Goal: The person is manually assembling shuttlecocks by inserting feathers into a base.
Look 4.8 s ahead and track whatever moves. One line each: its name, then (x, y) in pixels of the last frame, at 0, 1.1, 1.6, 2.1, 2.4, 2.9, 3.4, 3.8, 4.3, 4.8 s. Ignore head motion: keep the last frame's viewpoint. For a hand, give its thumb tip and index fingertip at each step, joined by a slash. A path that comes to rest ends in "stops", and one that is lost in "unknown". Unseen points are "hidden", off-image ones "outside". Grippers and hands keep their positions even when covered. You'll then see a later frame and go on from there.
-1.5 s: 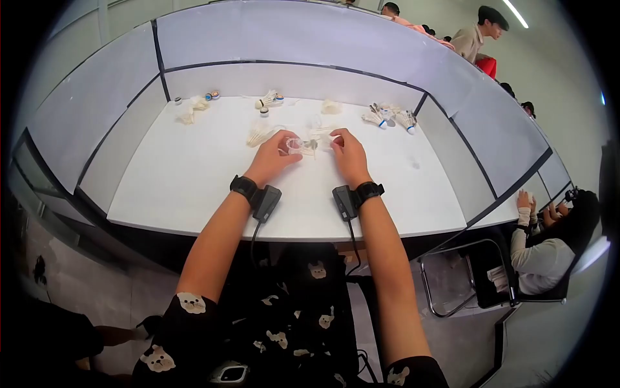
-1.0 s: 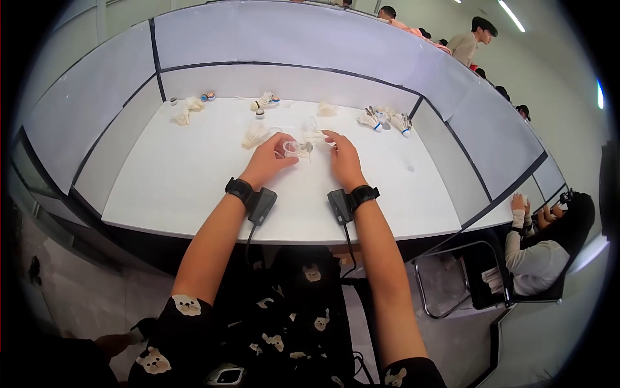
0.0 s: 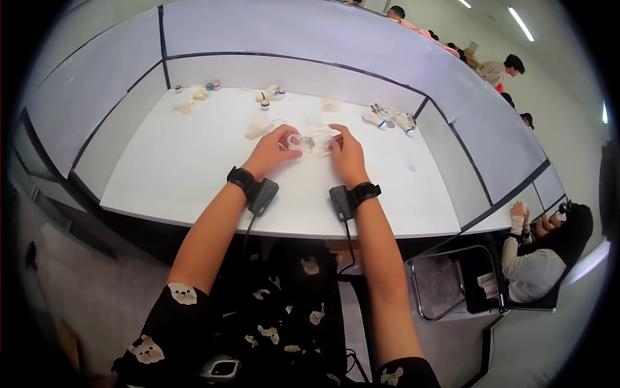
shuttlecock base with white plastic frame and blue band: (294, 142) (304, 146) stops
right hand: (333, 143)/(331, 129) (328, 132)/(330, 128) (328, 134)/(331, 128) (321, 139)/(322, 135) (319, 141)/(322, 139) stops

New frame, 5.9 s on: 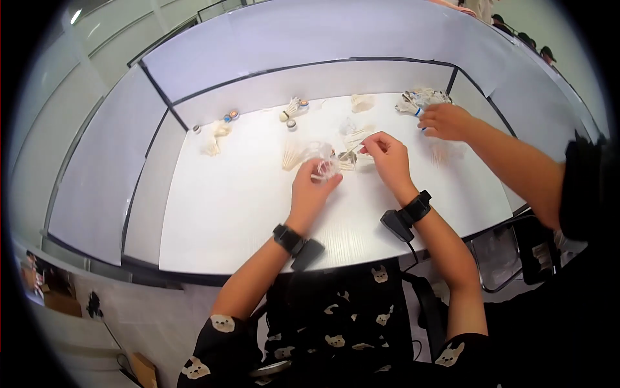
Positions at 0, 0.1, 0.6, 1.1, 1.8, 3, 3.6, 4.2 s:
shuttlecock base with white plastic frame and blue band: (325, 170) (328, 181) (334, 197) (339, 204) (341, 198) (350, 202) stops
left hand: (339, 178)/(326, 167) (340, 190)/(328, 176) (345, 206)/(337, 196) (350, 212)/(339, 199) (349, 209)/(338, 192) (348, 215)/(349, 194) stops
right hand: (366, 143)/(364, 146) (360, 145)/(359, 147) (354, 169)/(351, 149) (360, 172)/(358, 165) (364, 164)/(361, 149) (369, 177)/(369, 160) (371, 184)/(368, 167) (369, 180)/(367, 162)

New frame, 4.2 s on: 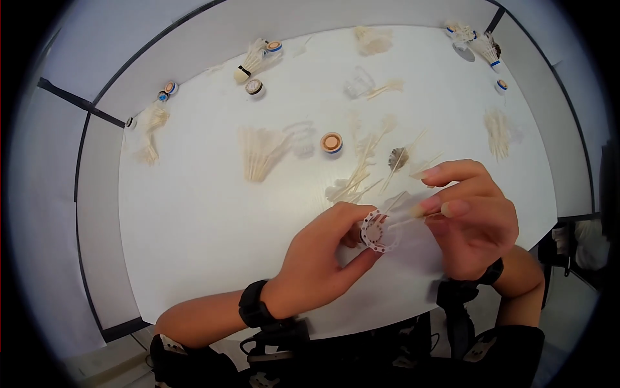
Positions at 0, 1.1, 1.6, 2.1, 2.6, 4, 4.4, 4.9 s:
white feather: (418, 215) (404, 214) (400, 210) (400, 209) (396, 200) (397, 202) (396, 205) (391, 204)
gray-brown feather: (432, 212) (411, 211) (407, 207) (407, 205) (404, 197) (405, 197) (407, 190) (400, 194)
left hand: (376, 252)/(378, 213) (375, 250)/(376, 218) (373, 250)/(375, 219) (368, 251)/(374, 219) (367, 248)/(372, 189) (362, 247)/(370, 190) (363, 246)/(365, 189) (365, 243)/(367, 195)
right hand: (423, 214)/(437, 203) (409, 218)/(408, 211) (408, 214)/(412, 201) (408, 211)/(413, 203) (415, 205)/(416, 196) (413, 199)/(415, 193) (414, 191)/(423, 177) (413, 196)/(417, 189)

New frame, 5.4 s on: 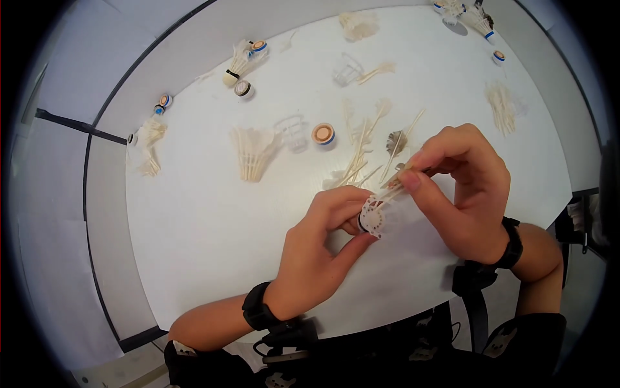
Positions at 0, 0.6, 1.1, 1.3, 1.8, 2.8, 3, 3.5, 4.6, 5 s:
gray-brown feather: (400, 176) (401, 176) (399, 174) (397, 176) (395, 178) (395, 174) (394, 177) (391, 180) (380, 192) (380, 189)
left hand: (370, 237)/(365, 193) (371, 240)/(367, 199) (369, 238)/(363, 201) (367, 235)/(352, 186) (366, 238)/(346, 175) (363, 232)/(335, 172) (361, 234)/(338, 174) (360, 236)/(338, 175) (360, 238)/(348, 180) (361, 239)/(348, 181)
right hand: (408, 173)/(416, 160) (409, 176)/(417, 165) (404, 178)/(418, 166) (404, 181)/(417, 168) (401, 184)/(412, 171) (403, 171)/(415, 159) (404, 176)/(415, 165) (398, 180)/(409, 169) (397, 193)/(396, 187) (396, 194)/(395, 186)

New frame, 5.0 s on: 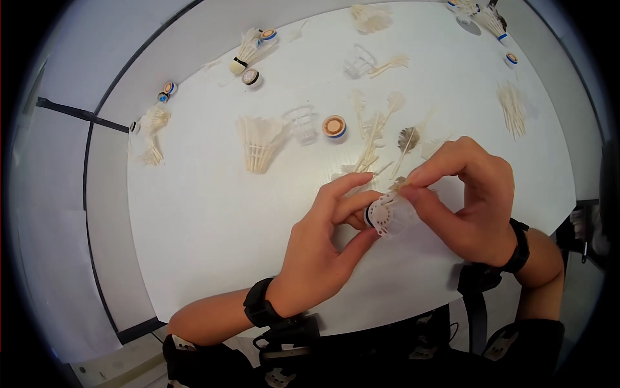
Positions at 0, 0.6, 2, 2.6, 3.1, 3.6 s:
shuttlecock base with white plastic frame and blue band: (380, 214) (387, 213) (383, 197) (390, 202) (413, 221) (412, 220)
white feather: hidden hidden (419, 166) (426, 170) (446, 199) (443, 199)
gray-brown feather: (400, 184) (409, 184) (412, 152) (419, 154) (441, 186) (439, 187)
left hand: (375, 234)/(365, 175) (379, 237)/(372, 177) (372, 222)/(373, 179) (391, 222)/(391, 175) (405, 229)/(404, 179) (405, 225)/(400, 171)
right hand: (415, 190)/(416, 182) (420, 192)/(427, 179) (459, 338)/(475, 311) (497, 327)/(502, 310) (511, 319)/(507, 309) (511, 302)/(502, 295)

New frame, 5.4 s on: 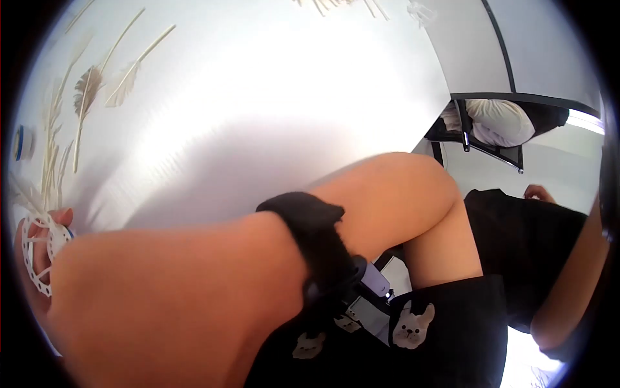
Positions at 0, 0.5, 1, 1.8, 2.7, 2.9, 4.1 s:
shuttlecock base with white plastic frame and blue band: (48, 250) (53, 245) (48, 242) (30, 236) (49, 234) (52, 231) (53, 240)
white feather: (26, 199) (28, 189) (26, 191) (24, 194) (26, 179) (25, 171) (35, 196)
gray-brown feather: hidden hidden hidden hidden (20, 185) (21, 180) (28, 207)
slender cream feather: hidden hidden hidden hidden hidden (34, 130) (53, 152)
left hand: (108, 244)/(67, 195) (113, 243)/(72, 196) (115, 244)/(74, 197) (110, 247)/(67, 202) (69, 245)/(33, 215) (71, 245)/(35, 210) (68, 253)/(41, 226)

